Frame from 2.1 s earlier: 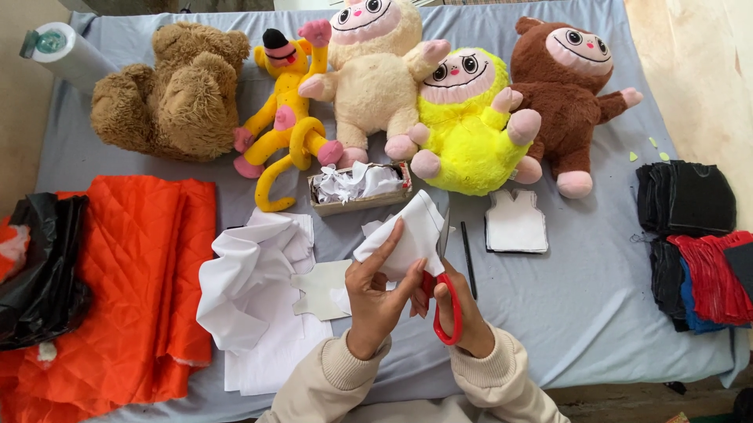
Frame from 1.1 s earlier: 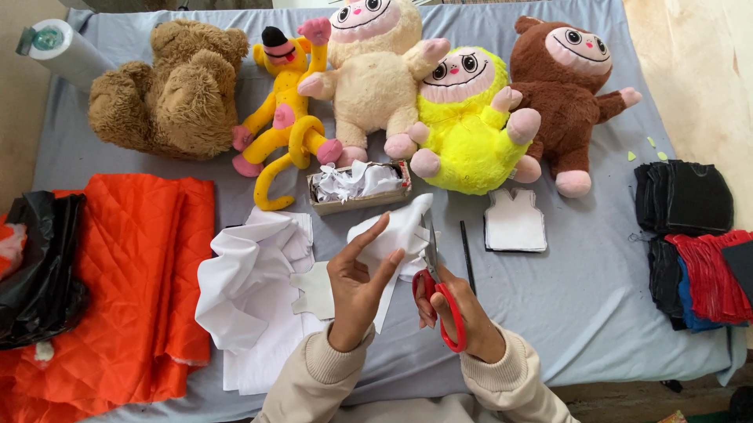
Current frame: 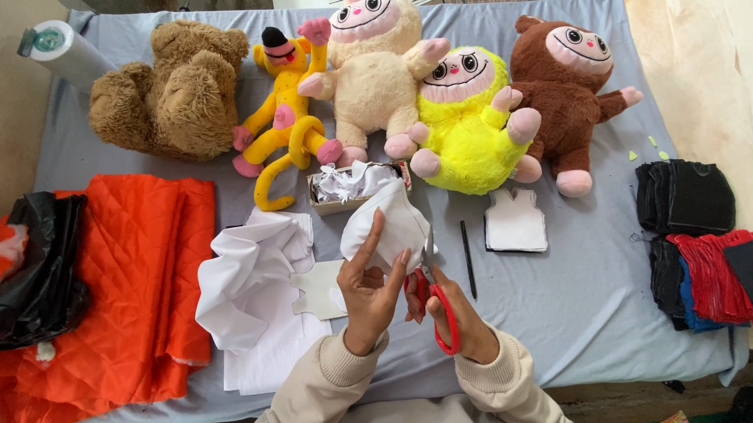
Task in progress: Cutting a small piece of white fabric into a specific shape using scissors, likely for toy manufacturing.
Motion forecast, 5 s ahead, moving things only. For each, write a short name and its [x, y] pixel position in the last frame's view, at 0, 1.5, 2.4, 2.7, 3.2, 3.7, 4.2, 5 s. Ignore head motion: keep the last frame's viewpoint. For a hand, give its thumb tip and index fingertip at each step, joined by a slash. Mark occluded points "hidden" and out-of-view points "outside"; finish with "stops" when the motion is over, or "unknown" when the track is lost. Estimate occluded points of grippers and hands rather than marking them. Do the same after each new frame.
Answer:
red-handled scissors: [431, 284] [435, 275] [436, 272] stops
left hand: [406, 254]/[380, 218] [415, 253]/[384, 208] [410, 255]/[384, 205] [409, 252]/[382, 201] [410, 252]/[381, 198] [407, 254]/[379, 201] [412, 251]/[381, 196] [416, 263]/[391, 208]
right hand: [435, 301]/[396, 272] [433, 289]/[405, 242] [427, 289]/[414, 284] [427, 286]/[412, 277] [425, 282]/[411, 283] [424, 280]/[418, 292] [425, 283]/[416, 288] [433, 282]/[415, 280]

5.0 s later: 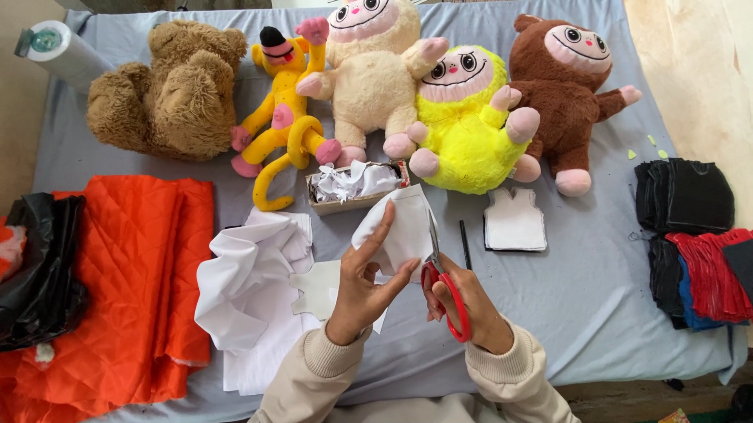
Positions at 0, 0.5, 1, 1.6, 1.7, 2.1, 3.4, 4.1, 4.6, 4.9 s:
red-handled scissors: [440, 274] [440, 273] [440, 272] [444, 271] [444, 271] [444, 272] [432, 269] [432, 285] [433, 291] [441, 283]
left hand: [416, 266]/[390, 210] [414, 264]/[389, 209] [416, 265]/[390, 211] [418, 271]/[399, 217] [420, 272]/[400, 216] [421, 272]/[401, 217] [375, 245]/[382, 221] [399, 239]/[398, 211] [409, 241]/[390, 213] [419, 254]/[398, 222]
right hand: [433, 285]/[415, 282] [434, 280]/[419, 282] [430, 280]/[420, 288] [435, 280]/[420, 283] [435, 279]/[420, 286] [436, 276]/[420, 286] [425, 269]/[419, 289] [422, 287]/[422, 303] [436, 304]/[400, 275] [442, 296]/[406, 271]

